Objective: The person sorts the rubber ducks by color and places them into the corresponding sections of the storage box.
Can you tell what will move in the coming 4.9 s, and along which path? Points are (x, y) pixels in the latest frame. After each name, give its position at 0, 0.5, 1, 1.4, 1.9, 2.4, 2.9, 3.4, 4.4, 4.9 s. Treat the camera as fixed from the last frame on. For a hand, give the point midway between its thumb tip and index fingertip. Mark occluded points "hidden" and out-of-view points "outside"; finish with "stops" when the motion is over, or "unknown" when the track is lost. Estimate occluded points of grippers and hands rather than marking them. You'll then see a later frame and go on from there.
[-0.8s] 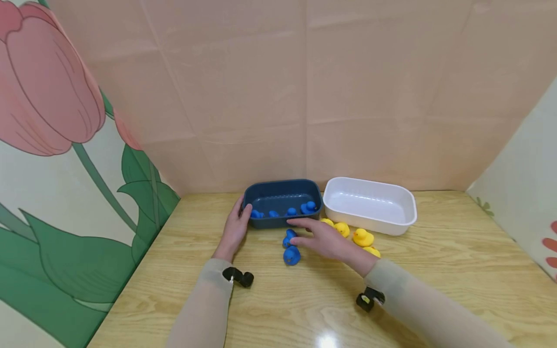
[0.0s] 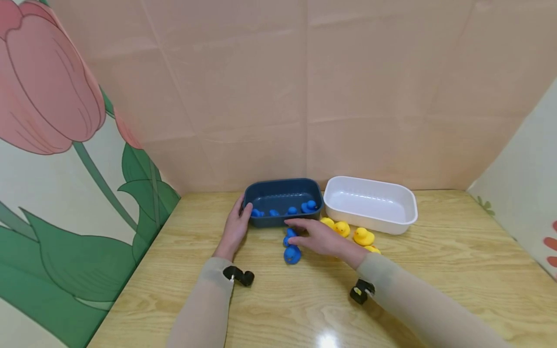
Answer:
blue rubber duck: (290, 237) (290, 237) (291, 237) (293, 231) (296, 213) (301, 196) (302, 190) (301, 193) (300, 208) (300, 208)
right hand: (297, 231) (298, 233) (299, 233) (301, 228) (305, 212) (310, 195) (313, 189) (312, 192) (313, 191) (311, 198)

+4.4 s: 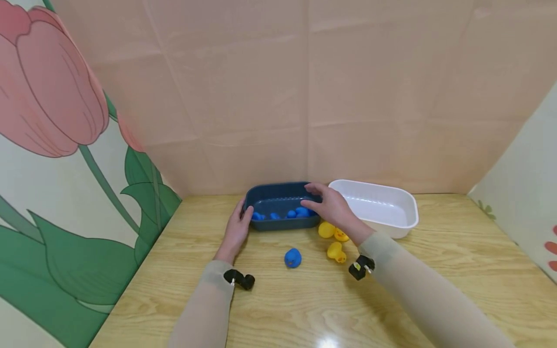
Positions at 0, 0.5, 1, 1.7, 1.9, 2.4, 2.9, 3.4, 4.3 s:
right hand: (314, 194) (312, 201) (307, 215) (300, 242) (298, 247) (298, 254) (297, 256) stops

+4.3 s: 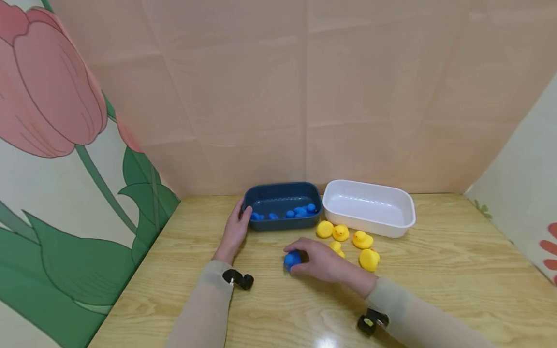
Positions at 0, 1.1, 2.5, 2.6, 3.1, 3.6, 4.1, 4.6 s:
blue rubber duck: (293, 260) (304, 206) (306, 192) (305, 193) (290, 200) stops
right hand: (297, 260) (311, 209) (314, 193) (314, 193) (314, 189) (319, 189) (331, 192) (347, 199)

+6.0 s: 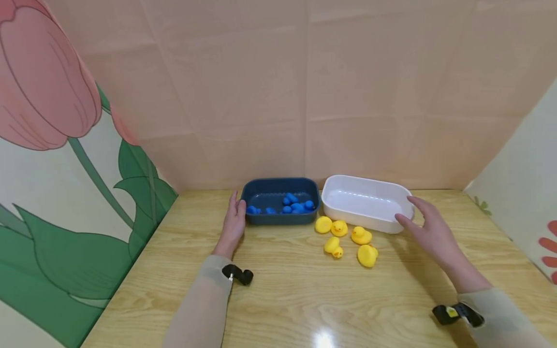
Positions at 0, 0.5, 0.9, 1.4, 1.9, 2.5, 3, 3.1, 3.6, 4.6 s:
dark blue plastic bin: (280, 201) (280, 201) (281, 201) (279, 201) (274, 200) (269, 199) stops
white plastic bin: (367, 203) (368, 203) (369, 204) (365, 203) (357, 200) (349, 200) stops
left hand: (250, 194) (250, 194) (250, 194) (250, 195) (245, 192) (239, 191) (254, 188) (261, 189) (302, 201) (333, 226)
right hand: (414, 205) (418, 206) (420, 205) (416, 203) (407, 199) (399, 198) (395, 197) stops

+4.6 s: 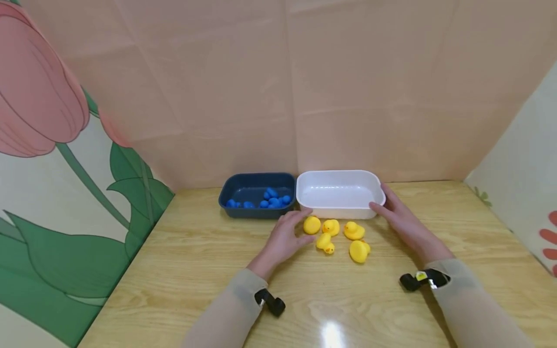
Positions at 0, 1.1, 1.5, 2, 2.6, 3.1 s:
yellow rubber duck: (312, 225) (312, 227) (312, 227) (305, 212) (305, 196) (308, 192)
left hand: (324, 223) (324, 226) (325, 225) (317, 211) (316, 195) (319, 190)

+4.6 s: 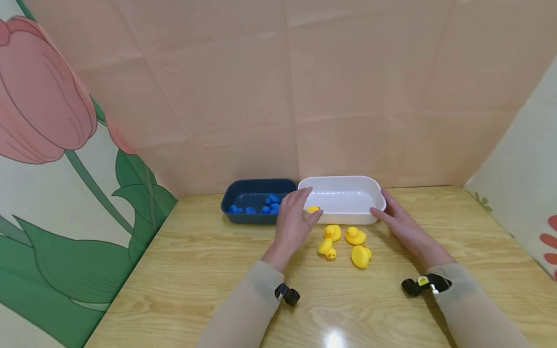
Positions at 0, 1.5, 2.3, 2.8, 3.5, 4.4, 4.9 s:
yellow rubber duck: (327, 249) (327, 249) (328, 250) (326, 246) (316, 219) (311, 197) (314, 193)

